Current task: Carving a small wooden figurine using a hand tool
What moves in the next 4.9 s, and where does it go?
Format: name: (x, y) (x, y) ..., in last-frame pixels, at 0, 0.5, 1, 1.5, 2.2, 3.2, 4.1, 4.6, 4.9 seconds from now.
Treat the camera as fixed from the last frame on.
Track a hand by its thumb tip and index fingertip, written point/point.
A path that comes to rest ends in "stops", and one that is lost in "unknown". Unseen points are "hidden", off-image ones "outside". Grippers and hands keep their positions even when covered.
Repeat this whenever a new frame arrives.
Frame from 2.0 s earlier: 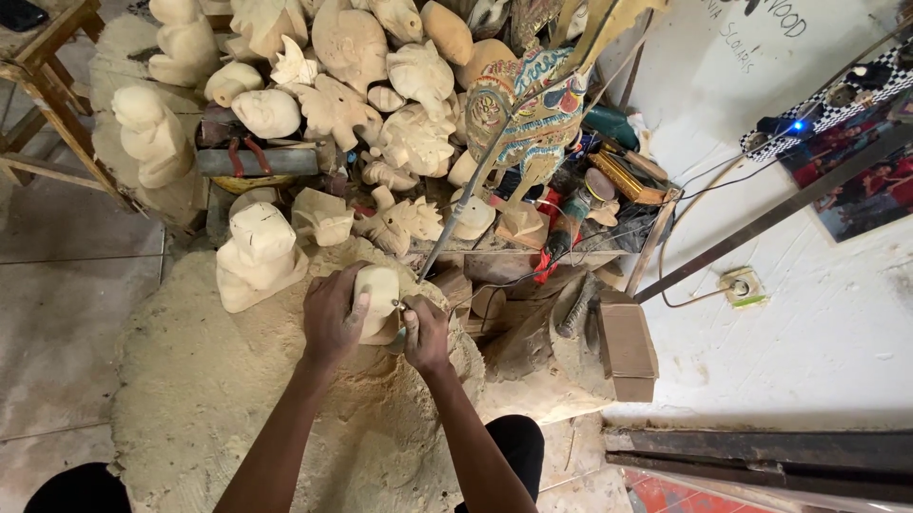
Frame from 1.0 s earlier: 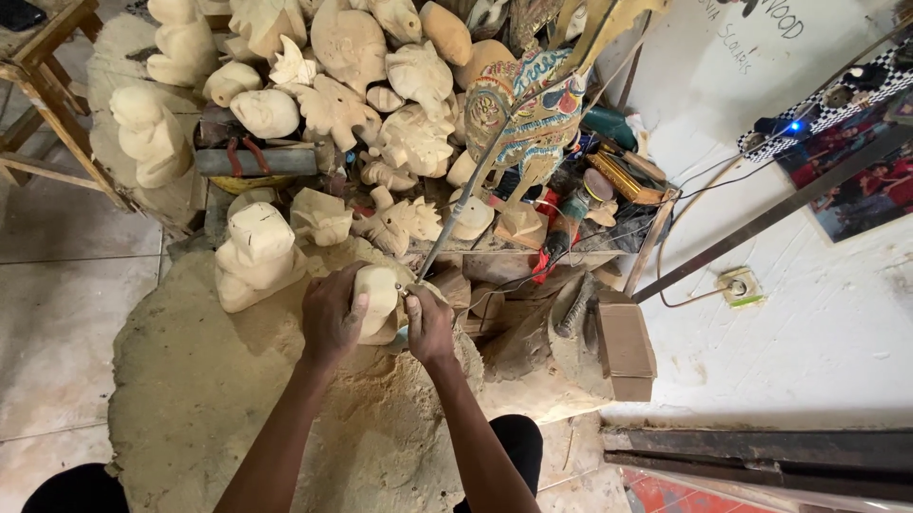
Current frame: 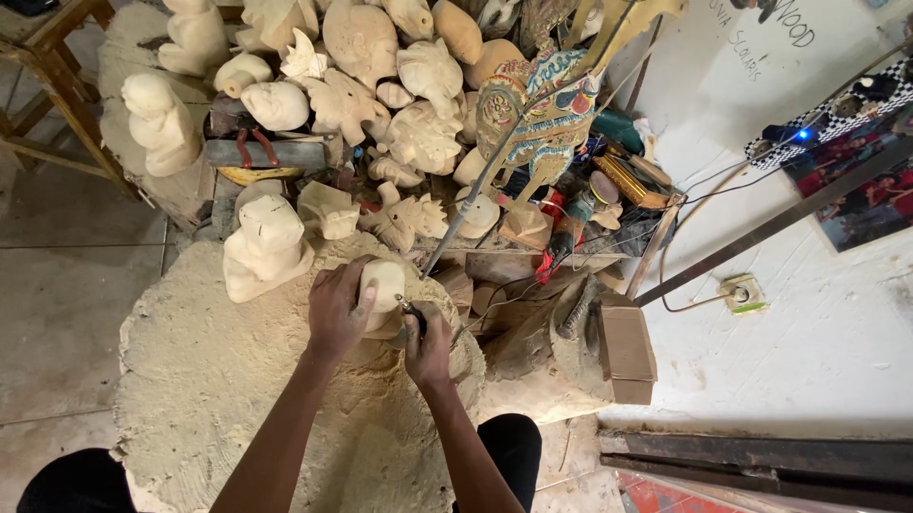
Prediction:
smooth rounded pale wooden figurine: (382, 295) (382, 295) (382, 297) (382, 296) (382, 297) (381, 297) (371, 295) (378, 302) (373, 316)
black corded rotary carving tool: (414, 315) (440, 303) (440, 295) (426, 288) stops
small piece of sandpaper: (412, 332) (412, 332) (412, 332) (412, 332) (412, 332) (412, 332) (435, 333) (424, 331) (422, 323)
left hand: (374, 286)/(373, 261) (373, 284)/(371, 259) (374, 288)/(372, 261) (374, 285)/(373, 259) (374, 286)/(373, 262) (387, 300)/(374, 260) (380, 317)/(370, 259) (396, 323)/(391, 265) (380, 342)/(384, 284)
right hand: (407, 314)/(410, 303) (425, 308)/(428, 297) (424, 308)/(440, 281) (435, 317)/(432, 276) (434, 324)/(428, 281) (424, 319)/(418, 293) (439, 331)/(445, 326) (426, 335)/(432, 328) (429, 335)/(434, 331)

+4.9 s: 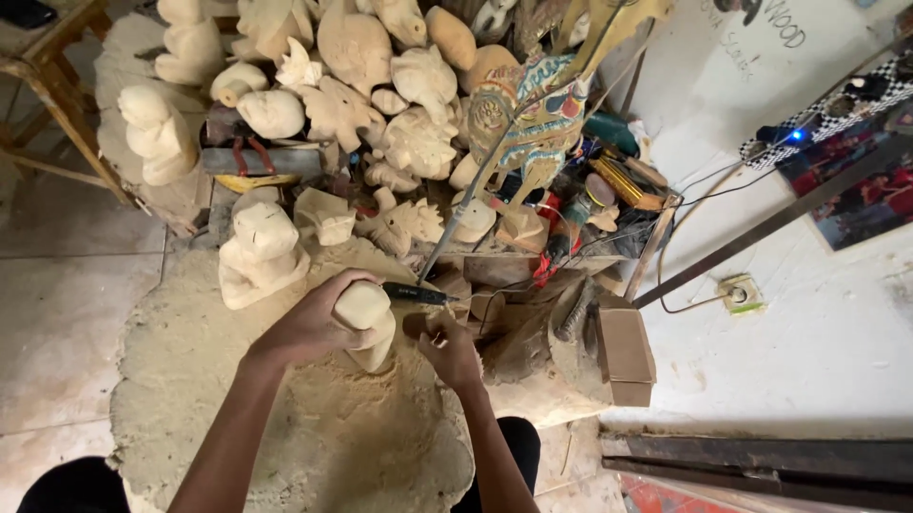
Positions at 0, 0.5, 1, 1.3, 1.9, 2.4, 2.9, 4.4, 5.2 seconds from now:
left hand: (374, 345)/(377, 287) (367, 353)/(376, 305) (350, 352)/(369, 304) (378, 317)/(362, 298) (360, 316)/(365, 293) (352, 322)/(354, 286) (373, 339)/(381, 288) stops
right hand: (425, 336)/(430, 332) (428, 335)/(430, 322) (423, 322)/(407, 302) (398, 320)/(391, 301) (389, 326)/(376, 303) (403, 325)/(393, 306) (397, 326)/(390, 300) (389, 335)/(382, 305) (407, 322)/(400, 290)

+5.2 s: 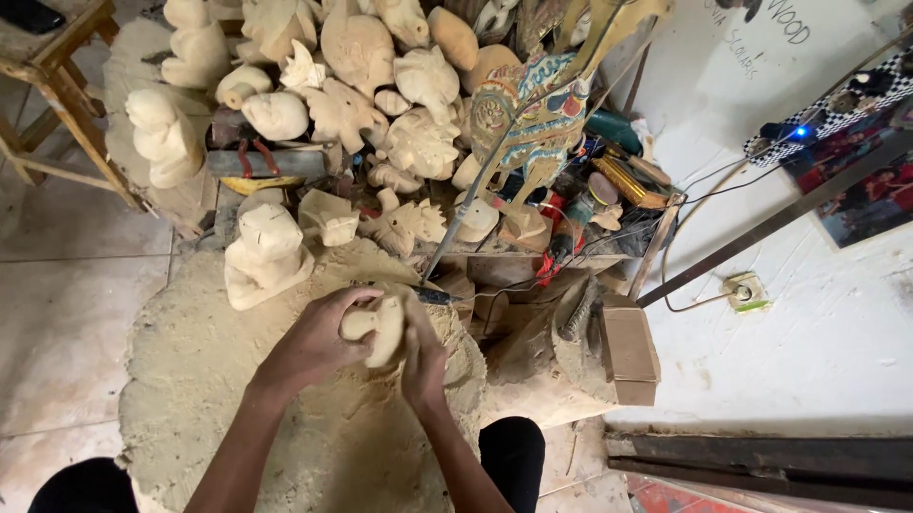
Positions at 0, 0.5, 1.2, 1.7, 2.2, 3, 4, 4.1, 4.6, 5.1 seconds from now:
smooth rounded pale wooden figurine: (377, 328) (380, 325) (373, 319) (375, 321) (382, 319) (371, 323) (379, 323) (370, 323) (378, 319) (372, 308)
left hand: (379, 340)/(382, 293) (380, 336)/(383, 291) (381, 321)/(374, 286) (386, 322)/(379, 290) (380, 321)/(376, 289) (384, 332)/(382, 293) (376, 334)/(375, 293) (373, 336)/(374, 297) (376, 328)/(380, 286) (365, 313)/(359, 287)
right hand: (410, 324)/(403, 292) (415, 319)/(411, 296) (404, 328)/(395, 298) (402, 329)/(397, 296) (422, 319)/(417, 299) (398, 329)/(389, 305) (416, 321)/(408, 305) (421, 315)/(413, 299) (411, 328)/(409, 307) (401, 351)/(392, 327)

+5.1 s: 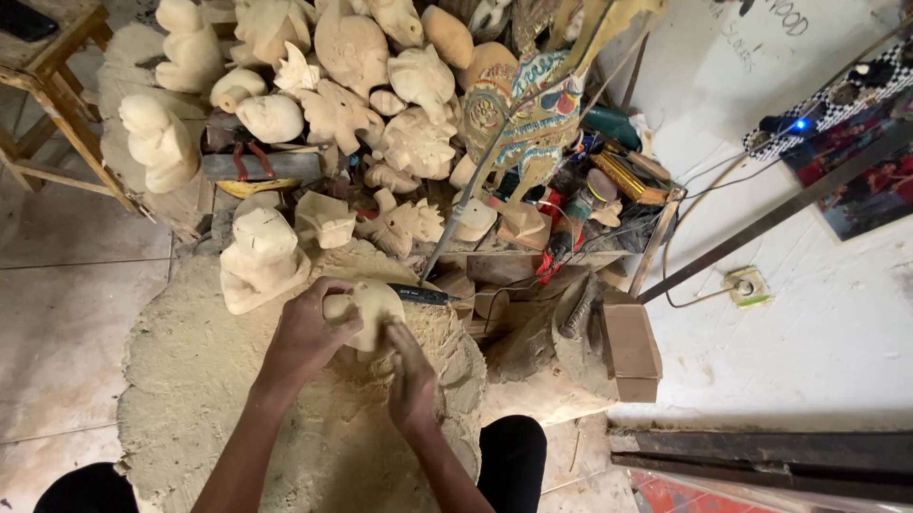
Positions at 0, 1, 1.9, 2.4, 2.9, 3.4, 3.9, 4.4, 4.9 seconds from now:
smooth rounded pale wooden figurine: (368, 312) (362, 322) (345, 305) (375, 289) (396, 261) (380, 258) stops
blocky pale wooden figurine with marked head: (262, 261) (262, 261) (262, 261) (262, 261) (262, 261) (262, 261) (292, 278) (358, 307) (364, 303)
black corded rotary carving tool: (417, 294) (417, 294) (404, 295) (443, 286) (454, 295) (453, 309) (428, 309) (416, 315) (420, 332)
small piece of sandpaper: (388, 336) (420, 323) (429, 384) stops
left hand: (361, 317)/(355, 291) (352, 328)/(345, 295) (357, 309)/(339, 265) (380, 291)/(355, 252) (405, 258)/(372, 228) (327, 259)/(264, 243) (312, 274)/(261, 231) (372, 326)/(361, 272) (380, 323)/(362, 264)
right hand: (399, 353)/(390, 330) (421, 324)/(411, 320) (410, 308)/(419, 291) (437, 301)/(450, 280) (449, 311)/(462, 294) (444, 316)/(455, 302) (424, 335)/(436, 288) (418, 346)/(429, 308) (418, 344)/(420, 324)

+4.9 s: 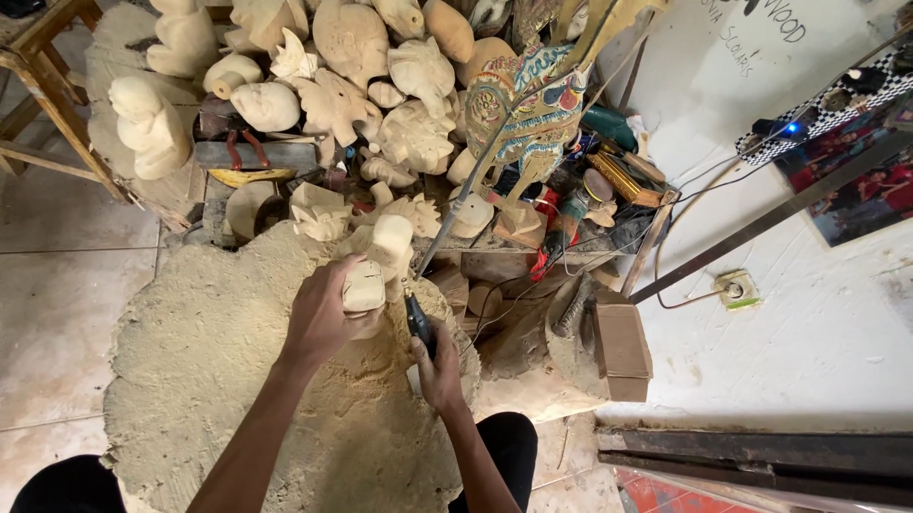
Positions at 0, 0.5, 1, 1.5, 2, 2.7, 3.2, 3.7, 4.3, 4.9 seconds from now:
blocky pale wooden figurine with marked head: (361, 295) (366, 297) (365, 299) (365, 299) (354, 318) stops
black corded rotary carving tool: (419, 325) (401, 336) (399, 330) (398, 330) (406, 325) (401, 323) (400, 323) (396, 323) (401, 318) (401, 317)
left hand: (376, 316)/(360, 256) (384, 315)/(364, 267) (385, 319)/(362, 268) (365, 302)/(362, 266) (369, 277)/(367, 254) (371, 282)/(372, 259) (374, 279)/(378, 258) (369, 273)/(372, 254) stops
right hand: (414, 338)/(416, 318) (395, 343)/(402, 324) (391, 334)/(396, 314) (387, 332)/(393, 321) (401, 327)/(400, 313) (396, 326)/(396, 308) (394, 329)/(393, 312) (392, 326)/(392, 310) (396, 322)/(396, 305) (397, 320)/(396, 304)

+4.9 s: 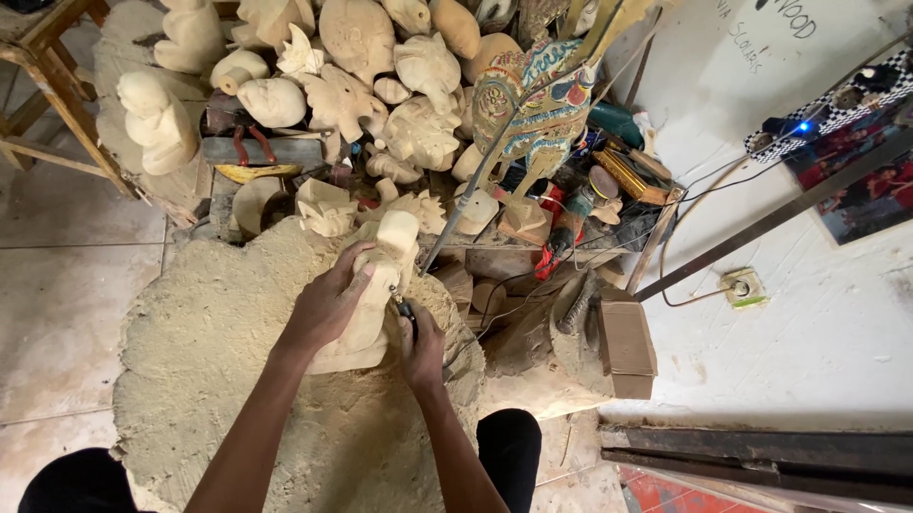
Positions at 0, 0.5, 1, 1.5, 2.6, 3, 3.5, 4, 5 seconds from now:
left hand: (377, 268)/(379, 248) (398, 319)/(395, 250) (369, 329)/(384, 263) (368, 327)/(381, 256) (367, 324)/(355, 274) (368, 325)/(356, 274) (369, 327)/(359, 278) (372, 322)/(355, 282) (374, 317)/(358, 281)

